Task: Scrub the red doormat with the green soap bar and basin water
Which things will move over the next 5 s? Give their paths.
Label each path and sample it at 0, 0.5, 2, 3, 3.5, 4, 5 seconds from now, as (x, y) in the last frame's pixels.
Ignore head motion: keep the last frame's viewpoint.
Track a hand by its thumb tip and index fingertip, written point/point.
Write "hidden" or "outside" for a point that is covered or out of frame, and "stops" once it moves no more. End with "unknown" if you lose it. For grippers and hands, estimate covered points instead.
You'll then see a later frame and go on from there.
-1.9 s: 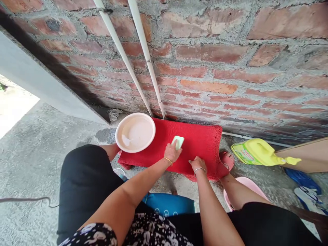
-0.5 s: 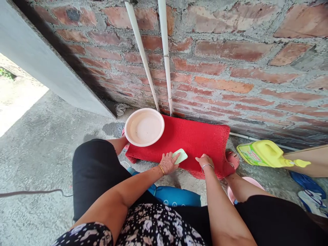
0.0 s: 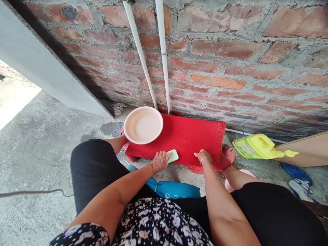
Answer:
pale green soap bar: (172, 156) (166, 144) (183, 156) (183, 144) (174, 132) (168, 127) (183, 151)
left hand: (168, 165)/(172, 153) (169, 152)/(165, 143) (179, 162)/(182, 152) (180, 151)/(180, 141) (176, 139)/(172, 131) (174, 133)/(167, 127) (178, 157)/(182, 149)

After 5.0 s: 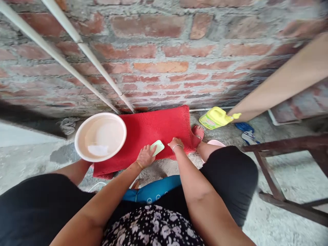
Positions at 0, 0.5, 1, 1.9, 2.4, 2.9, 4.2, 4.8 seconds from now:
pale green soap bar: (157, 148) (142, 154) (137, 154) (151, 142) (150, 145) (170, 140) (171, 143) (147, 141)
left hand: (154, 156)/(156, 146) (141, 161)/(142, 152) (136, 160)/(136, 156) (135, 157)/(134, 146) stops
right hand: (169, 144)/(173, 140) (166, 138)/(164, 137) (140, 155)/(143, 152) (151, 153)/(154, 145) (150, 153)/(154, 147) (162, 147)/(168, 144) (169, 149)/(174, 148) (146, 148)/(150, 144)

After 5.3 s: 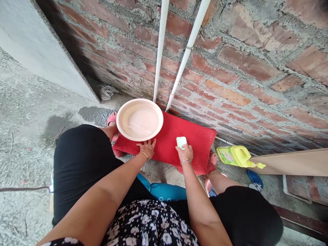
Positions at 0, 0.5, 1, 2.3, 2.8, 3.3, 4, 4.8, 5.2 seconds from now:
pale green soap bar: (181, 143) (197, 147) (196, 149) (213, 150) (208, 164) (179, 140) (197, 146) (214, 152) (168, 131)
right hand: (177, 147)/(182, 147) (191, 150)/(194, 152) (190, 152)/(194, 154) (207, 151)/(211, 154) (209, 157)/(210, 160) (176, 146)/(181, 142) unknown

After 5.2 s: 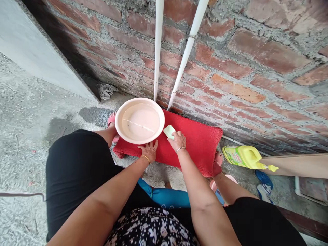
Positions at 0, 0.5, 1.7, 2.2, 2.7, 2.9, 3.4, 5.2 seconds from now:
pale green soap bar: (170, 132) (219, 150) (200, 133) (189, 122) (210, 145) (167, 143) hidden (199, 169)
left hand: (155, 153)/(157, 141) (154, 153)/(157, 141) (155, 153)/(158, 141) (155, 153)/(158, 141) (154, 153)/(157, 141) (155, 154)/(157, 141) (151, 153)/(154, 143) (143, 148)/(145, 145)
right hand: (169, 138)/(172, 135) (212, 150)/(215, 153) (195, 135)/(199, 137) (186, 127)/(190, 126) (205, 147)/(209, 149) (166, 150)/(171, 147) unknown

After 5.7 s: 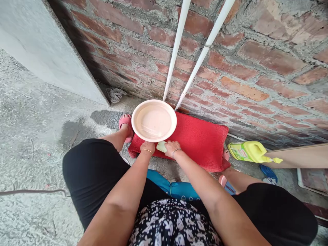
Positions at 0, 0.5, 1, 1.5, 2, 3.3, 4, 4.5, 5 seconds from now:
pale green soap bar: (162, 146) (165, 149) (195, 148) (176, 131) (201, 140) (177, 127) (189, 127) (200, 130) (187, 121)
right hand: (166, 153)/(165, 147) (170, 157)/(169, 150) (198, 156)/(199, 149) (170, 135)/(175, 136) (194, 143)/(199, 145) (172, 132)/(176, 132) (183, 130)/(187, 132) (195, 134)/(200, 135) (183, 127)/(187, 126)

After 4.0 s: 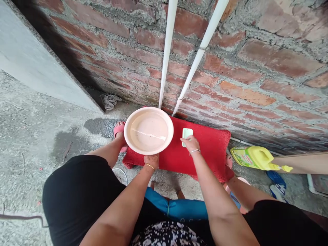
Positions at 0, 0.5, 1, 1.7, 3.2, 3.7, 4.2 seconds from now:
pale green soap bar: (187, 135) (200, 137) (185, 128) (233, 149) hidden (198, 162) (223, 171)
right hand: (181, 139)/(186, 141) (195, 142)/(200, 143) (181, 135)/(185, 134) (226, 149)/(229, 152) unknown

